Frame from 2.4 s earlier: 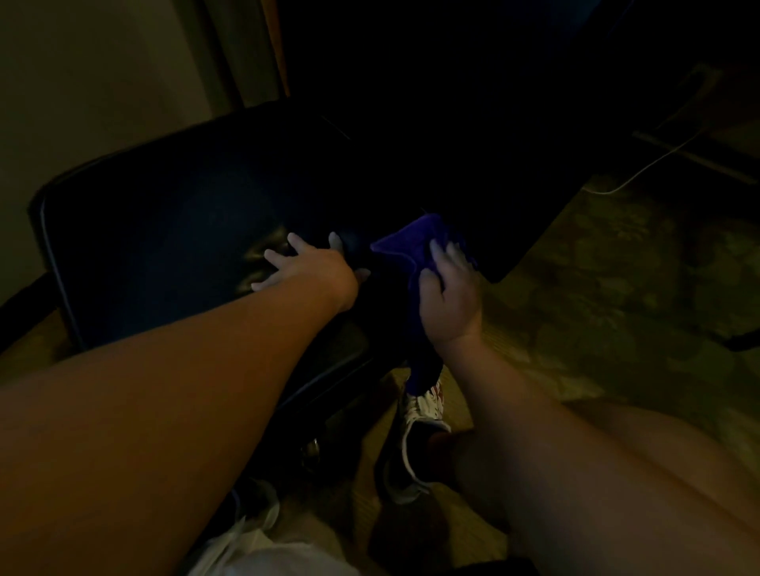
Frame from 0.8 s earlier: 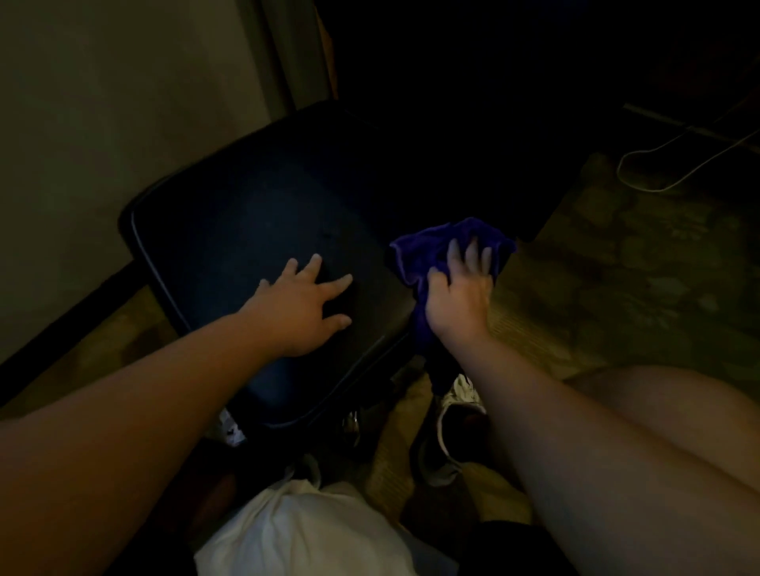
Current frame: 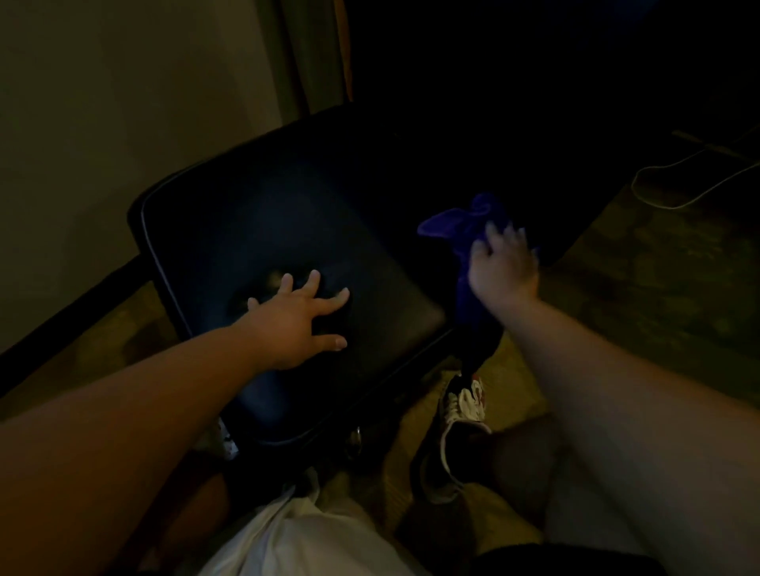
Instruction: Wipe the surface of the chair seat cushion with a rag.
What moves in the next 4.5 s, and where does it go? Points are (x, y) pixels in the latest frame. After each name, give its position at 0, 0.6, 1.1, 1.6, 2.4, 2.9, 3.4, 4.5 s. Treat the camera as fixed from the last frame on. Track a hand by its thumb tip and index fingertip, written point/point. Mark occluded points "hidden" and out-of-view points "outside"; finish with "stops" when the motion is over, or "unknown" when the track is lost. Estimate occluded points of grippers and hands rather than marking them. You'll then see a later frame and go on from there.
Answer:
purple rag: (471, 247) (388, 288) (406, 270) (452, 262) (476, 251) (522, 265) (489, 290) (476, 328)
black leather swivel chair: (344, 232) (345, 233) (337, 233) (345, 221) (351, 217) (350, 221) (350, 218) (344, 209)
left hand: (344, 340)/(349, 287) (339, 337)/(345, 301) (354, 339)/(351, 298) (399, 321)/(382, 276) (434, 325)/(424, 270) (467, 294)/(439, 245) (453, 285)/(440, 238) (429, 333)/(405, 285)
right hand: (484, 241)/(493, 222) (351, 328)/(374, 292) (416, 289)/(420, 264) (432, 290)/(461, 260) (483, 251)/(496, 235) (518, 283)/(539, 265) (464, 319)/(480, 291) (440, 365)/(481, 328)

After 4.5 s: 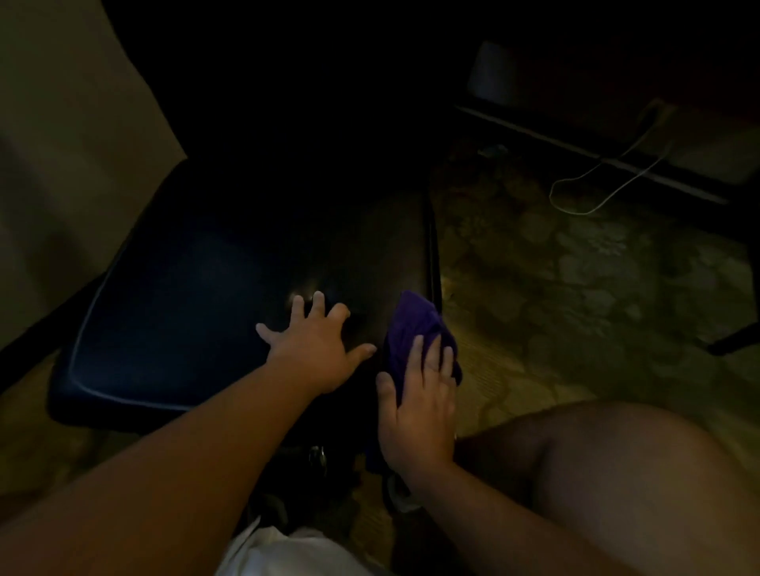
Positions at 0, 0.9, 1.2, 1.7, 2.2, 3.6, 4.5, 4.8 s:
purple rag: (416, 335) (403, 199) (404, 243) (425, 288) (452, 266) (396, 321) (415, 275) (390, 317)
black leather swivel chair: (285, 238) (292, 233) (289, 238) (285, 245) (261, 261) (254, 254) (257, 264) (258, 256)
left hand: (375, 345)/(350, 302) (366, 351)/(354, 309) (379, 341)/(361, 301) (380, 317)/(358, 283) (286, 360)/(271, 316) (339, 344)/(319, 328) (337, 349)/(345, 315) (353, 352)/(345, 354)
right hand: (385, 372)/(421, 334) (403, 199)/(410, 182) (397, 250)/(409, 232) (420, 306)/(438, 283) (451, 281)/(468, 268) (374, 352)/(395, 324) (410, 290)/(423, 272) (367, 356)/(379, 319)

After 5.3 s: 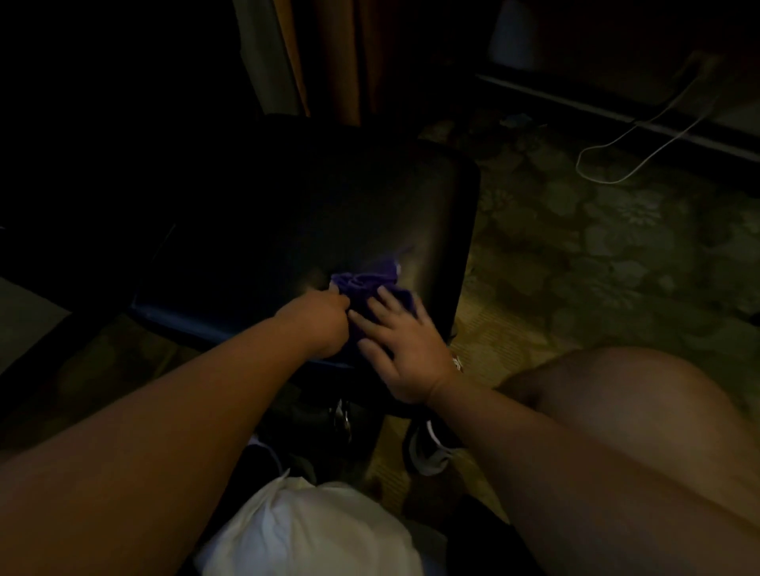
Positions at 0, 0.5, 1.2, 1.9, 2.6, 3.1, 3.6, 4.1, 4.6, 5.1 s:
purple rag: (370, 297) (449, 250) (452, 305) (309, 285) (281, 304) (220, 284) (179, 268) (273, 313) (265, 303) (150, 290)
black leather swivel chair: (279, 232) (277, 227) (268, 245) (263, 237) (252, 247) (252, 238) (253, 232) (262, 241) (253, 240) (236, 241)
left hand: (338, 324)/(345, 300) (347, 320)/(360, 280) (320, 336)/(338, 278) (258, 359)/(275, 296) (95, 320)/(66, 296) (130, 312)/(141, 280) (134, 304)/(132, 267) (117, 322)/(135, 315) (126, 334)/(130, 298) (120, 334)/(138, 309)
right hand: (361, 340)/(353, 310) (463, 251)/(472, 251) (427, 306)/(455, 288) (263, 318)/(298, 277) (259, 385)/(247, 325) (203, 356)/(185, 304) (174, 339)/(149, 292) (294, 408)/(261, 355) (306, 387)/(248, 344) (173, 359)/(115, 328)

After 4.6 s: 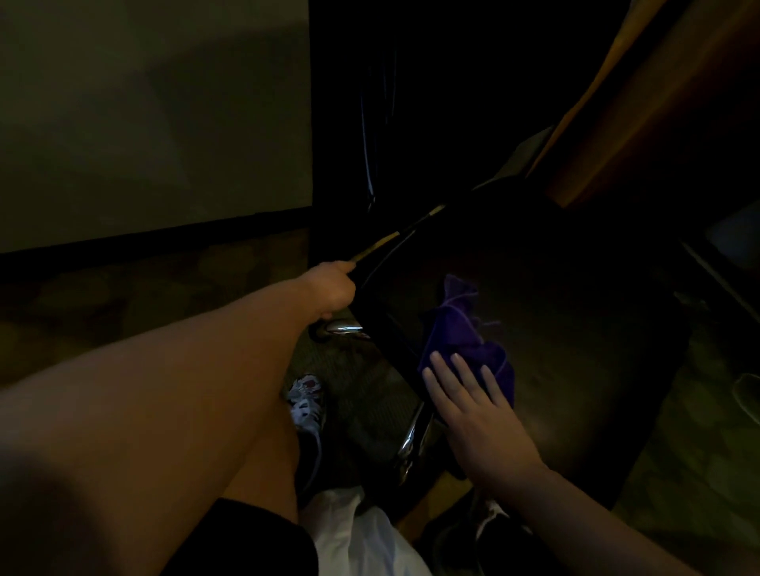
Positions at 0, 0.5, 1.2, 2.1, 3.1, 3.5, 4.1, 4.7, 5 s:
purple rag: (463, 347) (386, 273) (492, 370) (396, 295) (435, 323) (422, 306) (401, 280) (427, 249) (438, 235)
black leather swivel chair: (493, 291) (479, 282) (499, 303) (485, 298) (471, 275) (471, 272) (487, 281) (471, 268) (478, 268)
left hand: (344, 294)/(356, 263) (338, 289)/(354, 276) (341, 315)/(352, 287) (355, 327)/(357, 318) (335, 298)/(330, 281) (332, 297)/(330, 275) (337, 279)/(327, 266) (338, 281)/(327, 262) (337, 279)/(325, 260)
right hand: (450, 444)/(430, 372) (360, 337)/(343, 285) (483, 481)/(472, 401) (361, 362)/(345, 315) (391, 281)/(393, 277) (411, 253)/(414, 227) (360, 349)/(344, 310) (422, 232)/(427, 211) (394, 255)/(404, 232)

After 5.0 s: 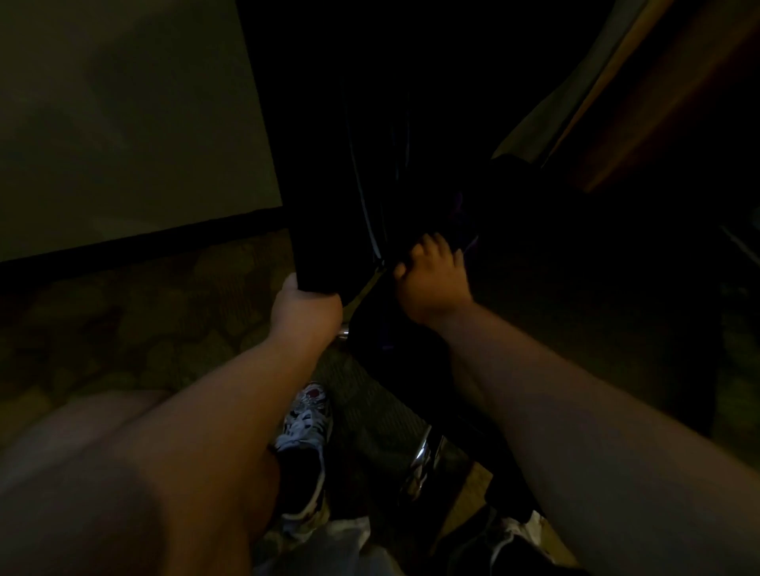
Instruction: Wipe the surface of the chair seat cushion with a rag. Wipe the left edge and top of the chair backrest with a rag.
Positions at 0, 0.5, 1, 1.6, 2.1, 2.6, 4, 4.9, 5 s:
purple rag: (451, 238) (398, 303) (441, 325) (432, 306) (425, 289) (564, 444) (666, 485) (535, 489) (539, 494)
black leather swivel chair: (499, 279) (510, 296) (507, 284) (495, 275) (524, 298) (522, 314) (539, 326) (626, 376) (678, 402)
left hand: (334, 296)/(321, 272) (336, 293)/(322, 272) (336, 293)/(323, 273) (330, 308)/(324, 283) (337, 327)/(319, 299) (341, 376)/(319, 330) (362, 416)/(344, 383) (463, 513)/(402, 391) (494, 544)/(407, 372)
right hand: (400, 262)/(411, 235) (387, 335)/(377, 315) (419, 268)/(417, 234) (424, 227)/(436, 200) (381, 344)/(388, 296) (523, 465)/(543, 423) (645, 489)/(658, 463) (570, 434)/(561, 421) (597, 435)/(588, 438)

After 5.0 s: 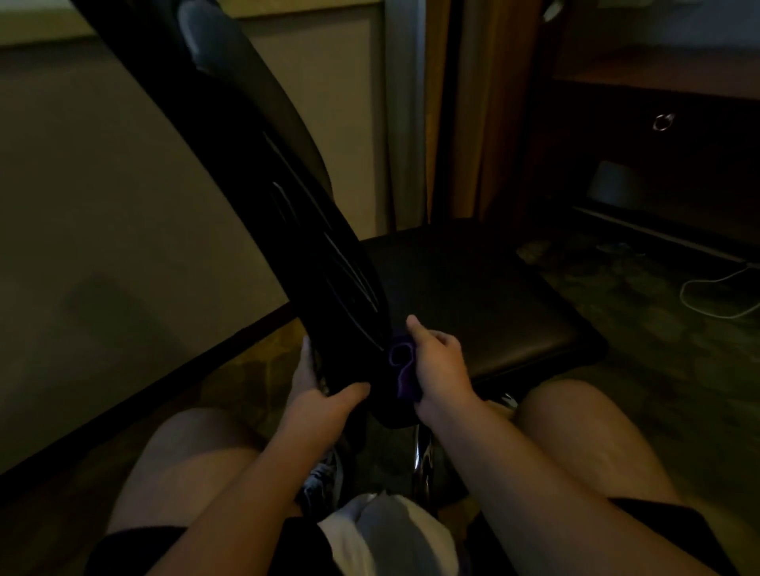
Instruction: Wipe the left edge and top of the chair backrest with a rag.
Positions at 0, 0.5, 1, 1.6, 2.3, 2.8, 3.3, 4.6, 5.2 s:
purple rag: (403, 368) (398, 351) (395, 373) (409, 320) (402, 298) (408, 316) (407, 352) (410, 279) (407, 271)
black leather swivel chair: (416, 291) (419, 297) (417, 293) (418, 292) (422, 291) (427, 289) (427, 292) (425, 288) (432, 293)
left hand: (367, 381)/(310, 330) (352, 290)/(294, 245) (345, 284)/(287, 249) (354, 285)/(295, 246) (359, 283)/(316, 248) (319, 268)/(360, 263) (316, 272)/(331, 269) (324, 275)/(337, 263) (323, 271)/(338, 257)
right hand: (407, 324)/(416, 333) (384, 317)/(401, 316) (382, 359)/(396, 349) (366, 316)/(382, 300) (374, 301)/(380, 281) (375, 303)/(380, 293) (383, 347)/(389, 334) (388, 278)/(393, 269) (374, 247)/(373, 247)

